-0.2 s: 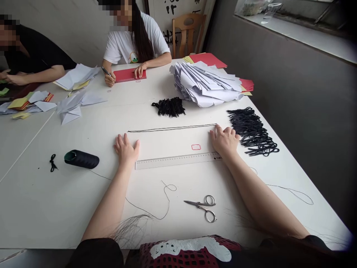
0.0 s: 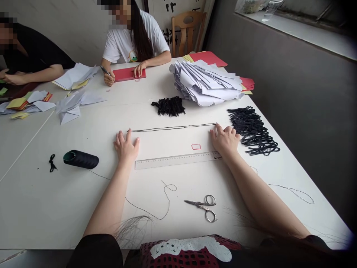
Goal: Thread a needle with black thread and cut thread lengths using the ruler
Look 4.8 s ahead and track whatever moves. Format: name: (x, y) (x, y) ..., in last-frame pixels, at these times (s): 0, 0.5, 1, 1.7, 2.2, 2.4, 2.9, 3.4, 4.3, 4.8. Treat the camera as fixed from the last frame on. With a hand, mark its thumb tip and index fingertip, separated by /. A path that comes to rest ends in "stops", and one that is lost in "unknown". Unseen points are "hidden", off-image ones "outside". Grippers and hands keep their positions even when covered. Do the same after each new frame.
black cord: (173, 129) (172, 128) (172, 127) (172, 128) (171, 128) (170, 127) (171, 135) (162, 130) (177, 135) (204, 128)
left hand: (138, 138)/(129, 131) (138, 138)/(126, 132) (140, 138)/(133, 130) (140, 138)/(132, 131) (140, 138)/(132, 131) (140, 138)/(131, 129) (176, 127)/(174, 138) (149, 114)/(147, 125) (168, 136)/(161, 146) (164, 148)/(168, 141)
right hand: (212, 130)/(218, 125) (212, 130)/(218, 124) (214, 130)/(226, 123) (214, 129)/(218, 123) (175, 128)/(174, 126) (173, 125)/(173, 128) (175, 131)/(178, 133) (181, 143)/(181, 149) (187, 131)/(191, 142) (216, 116)/(212, 131)

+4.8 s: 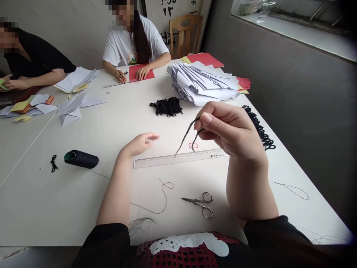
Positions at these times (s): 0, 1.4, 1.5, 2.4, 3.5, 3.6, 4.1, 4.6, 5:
black cord: (191, 125) (188, 133) (188, 133) (189, 133) (196, 134) (193, 136) (165, 152) (169, 131) (171, 137)
left hand: (161, 146)/(165, 140) (187, 144)/(191, 150) (187, 144)/(190, 150) (186, 144)/(190, 148) (187, 144)/(186, 150) (181, 142)/(182, 148) (173, 137)/(173, 143) (170, 131)/(172, 130) (171, 138)/(172, 141)
right hand: (200, 113)/(200, 128) (192, 106)/(192, 111) (192, 106)/(192, 112) (193, 108)/(194, 111) (209, 94)/(219, 108) (204, 100)/(215, 114) (176, 127)/(167, 131) (172, 134)/(175, 141) (175, 138)/(174, 139)

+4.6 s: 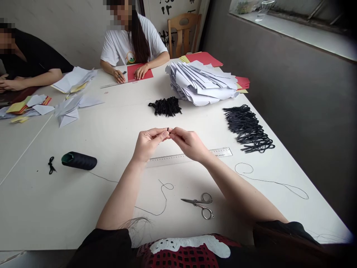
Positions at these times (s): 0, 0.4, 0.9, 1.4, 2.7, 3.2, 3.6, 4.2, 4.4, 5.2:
black cord: (168, 132) (170, 138) (172, 139) (173, 142) (172, 139) (173, 140) (176, 137) (173, 135) (174, 135) (175, 147)
left hand: (169, 132)/(171, 130) (170, 139)/(171, 142) (173, 139)/(172, 143) (175, 142)/(174, 145) (171, 131)/(171, 136) (173, 135)/(172, 142) (171, 136)/(171, 142) (171, 134)/(170, 140) (171, 133)/(169, 140) (177, 138)/(180, 139)
right hand: (171, 135)/(174, 142) (174, 139)/(173, 139) (173, 142)/(177, 141) (176, 136)/(178, 141) (174, 134)/(170, 136) (178, 139)/(177, 141) (182, 135)/(183, 137) (174, 132)/(177, 136) (176, 130)/(179, 135) (179, 135)/(182, 139)

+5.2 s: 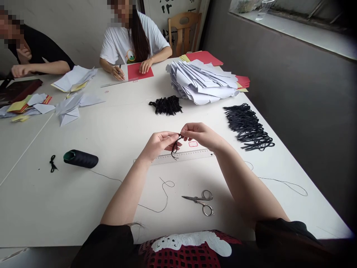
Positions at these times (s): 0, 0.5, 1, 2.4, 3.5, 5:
left hand: (178, 135)/(181, 137) (184, 144)/(180, 149) (185, 144)/(182, 144) (188, 143)/(186, 146) (191, 154)/(188, 156) (94, 156)/(81, 158)
right hand: (180, 133)/(182, 137) (182, 132)/(183, 138) (182, 127)/(184, 132) (183, 128)/(186, 132) (286, 134)/(284, 134) (199, 188)/(194, 190)

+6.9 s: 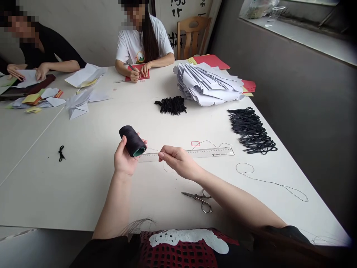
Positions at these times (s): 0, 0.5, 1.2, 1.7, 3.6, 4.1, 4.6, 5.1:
spool of black thread: (132, 141) (102, 149) (141, 149) (116, 143) (75, 154) (86, 147) (91, 147) (93, 146)
left hand: (127, 134)/(136, 134) (88, 144)/(99, 143) (146, 157)/(145, 139) (106, 136)/(114, 137) (57, 153)/(70, 150) (95, 144)/(77, 147) (102, 148)/(80, 147) unknown
right hand: (158, 152)/(162, 163) (198, 154)/(186, 160) (151, 178)/(143, 159) (161, 157)/(159, 166) unknown

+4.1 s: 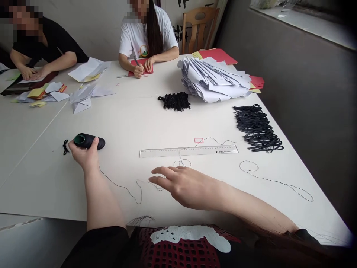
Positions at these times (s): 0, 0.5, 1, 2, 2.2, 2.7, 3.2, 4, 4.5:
loose length of black thread: (277, 181) (277, 181) (277, 181) (277, 181) (277, 181) (248, 166) (227, 170) (204, 151) (203, 150)
left hand: (98, 138)/(80, 141) (105, 142)/(84, 141) unknown
right hand: (174, 182)/(150, 179) (231, 140)/(225, 139) (240, 140)/(237, 143) (239, 152)/(235, 154) (254, 149)/(248, 150) (261, 168)/(254, 174) (219, 154)/(220, 157) (188, 126)/(193, 129) (190, 125)/(194, 130)

